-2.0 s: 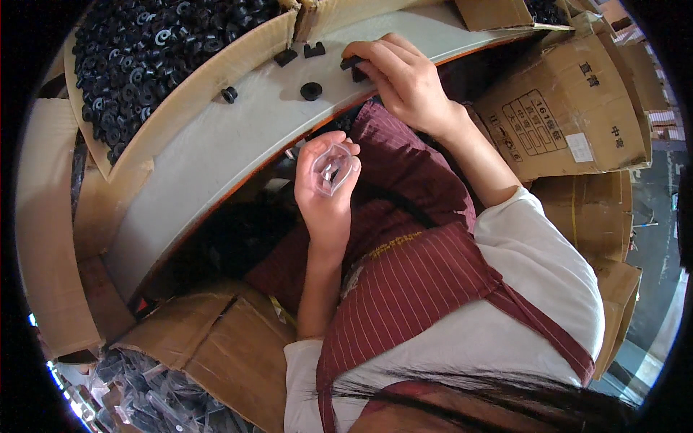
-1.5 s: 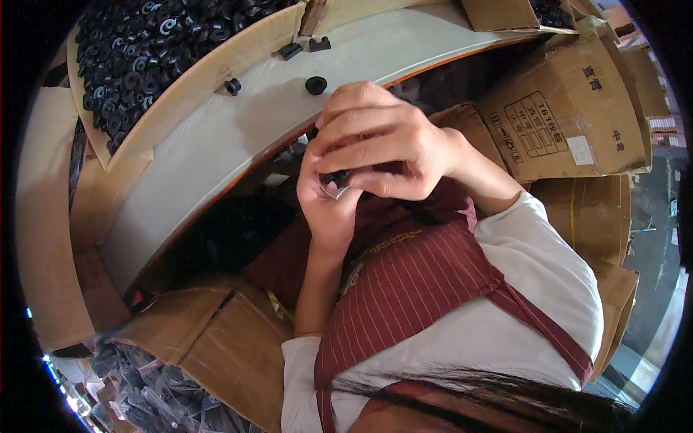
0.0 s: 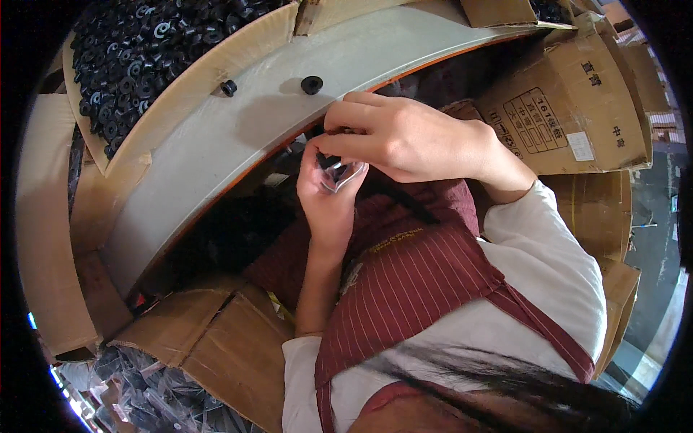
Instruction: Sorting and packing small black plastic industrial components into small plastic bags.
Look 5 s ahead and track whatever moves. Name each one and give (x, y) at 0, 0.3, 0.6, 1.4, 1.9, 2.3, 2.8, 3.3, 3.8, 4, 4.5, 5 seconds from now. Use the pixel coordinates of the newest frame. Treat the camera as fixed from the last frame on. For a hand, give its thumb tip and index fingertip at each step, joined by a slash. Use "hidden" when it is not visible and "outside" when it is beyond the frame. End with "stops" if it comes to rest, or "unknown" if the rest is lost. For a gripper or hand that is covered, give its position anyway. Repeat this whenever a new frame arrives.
small clear plastic zip bag: (340, 175) (340, 183) (343, 171) (339, 165) (343, 165) (348, 167) (340, 162) (343, 162) (349, 165) (349, 164) (341, 163) (338, 162)
left hand: (367, 161)/(338, 132) (377, 164)/(351, 135) (370, 164)/(351, 137) (360, 159)/(343, 130) (364, 160)/(352, 134) (368, 160)/(354, 132) (363, 156)/(339, 125) (366, 157)/(345, 128) (371, 159)/(355, 133) (369, 161)/(354, 133) (363, 158)/(345, 132) (361, 157)/(336, 128)
right hand: (367, 153)/(331, 145) (376, 169)/(340, 175) (421, 85)/(401, 72) outside outside outside outside outside (390, 54)/(397, 42) (338, 87)/(344, 65) (307, 91)/(311, 74) (324, 79)/(313, 60)

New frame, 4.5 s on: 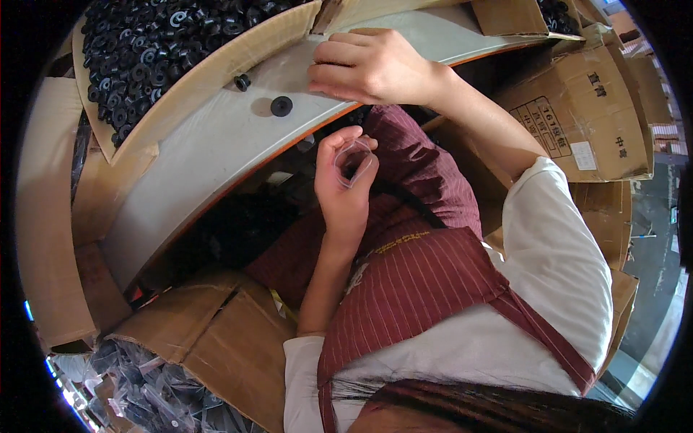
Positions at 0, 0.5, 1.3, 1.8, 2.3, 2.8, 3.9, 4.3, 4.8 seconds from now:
small clear plastic zip bag: (352, 162) (349, 161) (355, 161) (353, 161) (351, 162) (348, 163) (363, 169) (355, 191) (350, 194)
round black plastic bushing: hidden hidden hidden (382, 44) (383, 34) (379, 26) stops
round black plastic bushing: hidden hidden hidden hidden hidden (391, 28) (400, 67) (405, 94) (405, 106)
left hand: (374, 159)/(357, 131) (372, 157)/(348, 127) (380, 159)/(361, 127) (377, 158)/(360, 129) (376, 158)/(357, 127) (373, 157)/(352, 128) (389, 168)/(369, 136) (321, 160)/(333, 121) (325, 167)/(332, 121)
right hand: (321, 89)/(326, 72) (340, 78)/(330, 57) (385, 62)/(370, 51) (408, 53)/(378, 38) (419, 59)/(389, 44) (426, 35)/(412, 20) (386, 138)/(373, 127) (424, 93)/(422, 80) (425, 101)/(418, 89)

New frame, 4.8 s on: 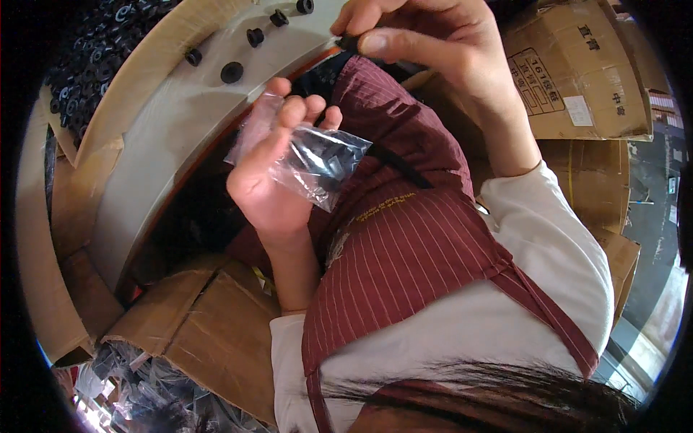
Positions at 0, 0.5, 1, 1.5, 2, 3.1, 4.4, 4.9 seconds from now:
small clear plastic zip bag: (309, 155) (299, 145) (309, 127) (310, 127) (307, 126) (294, 127) (287, 124) (285, 115)
round black plastic bushing: (305, 5) (305, 5) (305, 5) (305, 5) (321, 34) hidden hidden hidden
round black plastic bushing: outside outside outside (329, 11) hidden hidden hidden hidden
left hand: (275, 129)/(283, 80) (345, 133)/(318, 95) (342, 123)/(319, 87) (343, 124)/(320, 87) (338, 121)/(316, 88) (328, 119)/(303, 89) (247, 128)/(241, 108) (254, 131)/(246, 125)
right hand: (378, 39)/(366, 27) (329, 139)/(306, 149) (332, 13)/outside (338, 17)/(322, 9) (317, 50)/(301, 27) (258, 57)/(224, 53) (316, 99)/(313, 81) (289, 133)/(276, 101)

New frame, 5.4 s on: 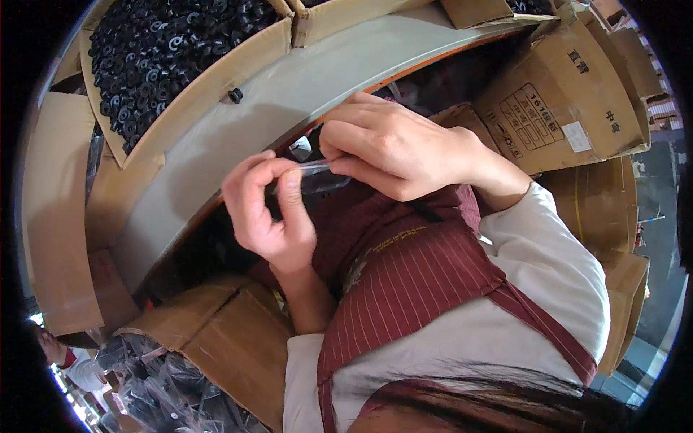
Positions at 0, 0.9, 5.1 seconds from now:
small clear plastic zip bag: (321, 175) (387, 213) hidden
left hand: (288, 166)/(285, 165) (363, 163)/(361, 157) (322, 281)/(303, 277)
right hand: (339, 167)/(343, 154) (406, 223)/(377, 200) unknown

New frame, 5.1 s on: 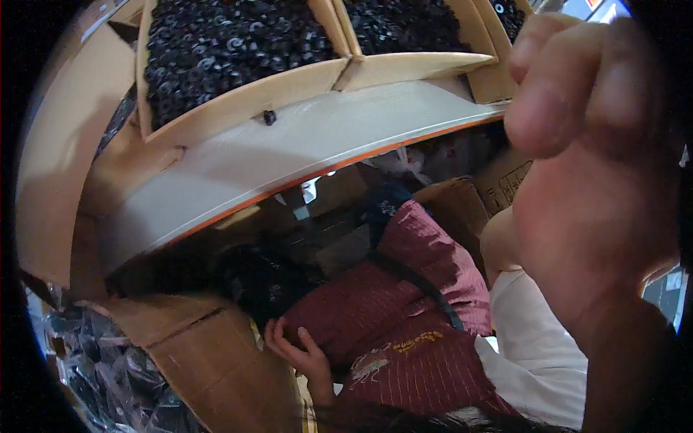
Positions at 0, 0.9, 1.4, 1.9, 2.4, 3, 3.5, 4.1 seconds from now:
round black plastic bushing: (270, 117) (270, 117) (270, 117) (270, 117) (289, 135) hidden hidden hidden
left hand: (301, 330)/(283, 321) (309, 305)/(282, 294) (334, 250)/(323, 245) (325, 234)/(329, 221) (291, 142)/(277, 141) (551, 85)/(553, 55) (310, 272)/(307, 265) (320, 346)/(316, 343)

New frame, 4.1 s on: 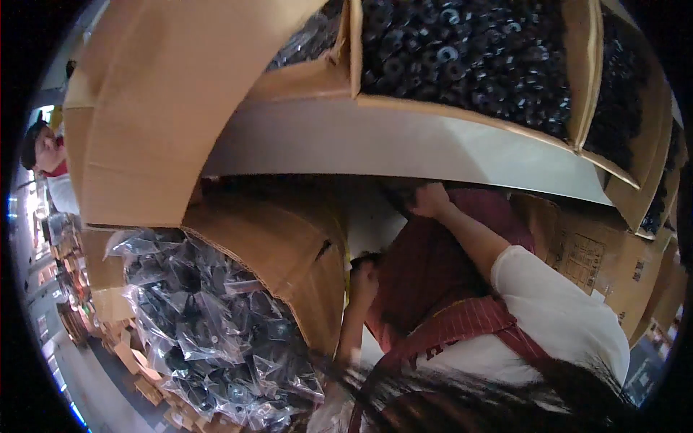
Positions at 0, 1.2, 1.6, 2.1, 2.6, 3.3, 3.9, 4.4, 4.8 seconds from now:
worn wooden stool: (374, 258) (449, 237) (415, 299) (376, 305) (374, 310) (376, 325) (374, 322) (373, 327) (374, 329)
left hand: (376, 269)/(373, 264) (413, 254)/(402, 259) (379, 305)/(374, 301) (351, 315)/(349, 313) (350, 318)/(351, 319) (353, 316)/(354, 317) (355, 308)/(355, 310) (353, 313)/(353, 316) (351, 324)/(350, 325)
right hand: (408, 205)/(419, 201) (424, 221)/(431, 209) (396, 277)/(411, 263) (371, 267)/(381, 268) (421, 185)/(425, 173) (402, 172)/(403, 168) (399, 167)/(400, 165) (382, 212)/(381, 209) (367, 228)/(365, 226)

